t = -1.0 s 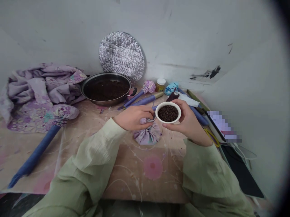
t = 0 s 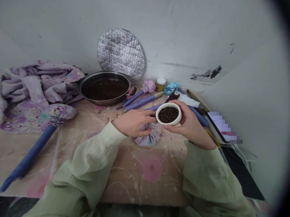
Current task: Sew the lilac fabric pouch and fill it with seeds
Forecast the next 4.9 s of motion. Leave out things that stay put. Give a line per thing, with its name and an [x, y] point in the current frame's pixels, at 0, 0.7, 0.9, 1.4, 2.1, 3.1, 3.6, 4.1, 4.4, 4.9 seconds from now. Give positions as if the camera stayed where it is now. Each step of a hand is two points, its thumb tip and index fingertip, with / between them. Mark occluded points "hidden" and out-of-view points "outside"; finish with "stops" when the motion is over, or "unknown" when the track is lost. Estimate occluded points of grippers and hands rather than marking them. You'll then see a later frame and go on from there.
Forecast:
left hand: [150, 129]/[156, 125] [156, 126]/[155, 122] [157, 125]/[159, 114] [159, 127]/[165, 110] [158, 128]/[166, 110] [155, 130]/[163, 123] [155, 129]/[166, 111] [156, 128]/[164, 111] [155, 128]/[163, 114] [155, 128]/[163, 114]

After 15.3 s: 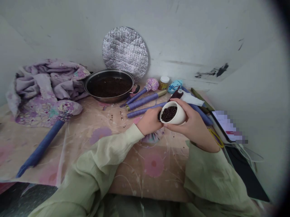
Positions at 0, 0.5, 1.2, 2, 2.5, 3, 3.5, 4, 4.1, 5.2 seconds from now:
small white cup of seeds: [173, 113] [173, 113] [175, 112] [178, 111] [175, 112] [176, 110] [177, 112] [178, 113] [178, 113] [178, 110]
left hand: [163, 121]/[166, 116] [164, 121]/[166, 117] [167, 118]/[166, 119] [161, 105]/[164, 107] [164, 109]/[165, 109] [165, 102]/[166, 104] [166, 109]/[167, 109] [169, 105]/[168, 106] [170, 101]/[168, 104] [163, 128]/[165, 111]
right hand: [166, 123]/[169, 101] [166, 123]/[170, 101] [168, 121]/[173, 99] [169, 120]/[177, 98] [167, 123]/[174, 100] [167, 121]/[178, 99] [167, 124]/[178, 101] [168, 124]/[181, 100] [168, 125]/[180, 100] [170, 120]/[179, 98]

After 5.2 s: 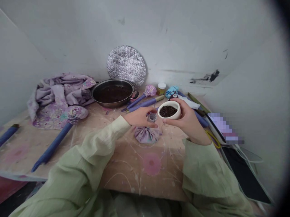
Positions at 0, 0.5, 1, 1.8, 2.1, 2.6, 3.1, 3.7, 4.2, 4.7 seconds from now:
small white cup of seeds: [169, 111] [166, 113] stops
left hand: [157, 128]/[160, 113] [162, 121]/[162, 111] stops
right hand: [162, 120]/[169, 101] [161, 121]/[165, 101] [160, 122]/[165, 103] [160, 122]/[162, 103] stops

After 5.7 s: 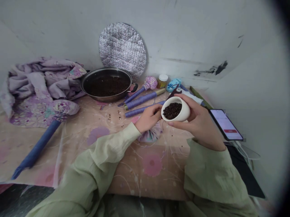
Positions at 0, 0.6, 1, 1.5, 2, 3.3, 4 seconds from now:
small white cup of seeds: [175, 110] [172, 111] [169, 112] [169, 113] [169, 113] [179, 107] [180, 111]
left hand: [162, 112]/[168, 112] [165, 121]/[168, 109] [165, 121]/[166, 107] [166, 122]/[166, 108] [166, 122]/[166, 109] [163, 112]/[166, 110] [163, 114]/[163, 110]
right hand: [169, 122]/[173, 96] [166, 123]/[170, 98] [161, 122]/[165, 99] [162, 123]/[164, 100] [162, 123]/[164, 99] [172, 117]/[180, 93] [172, 118]/[183, 102]

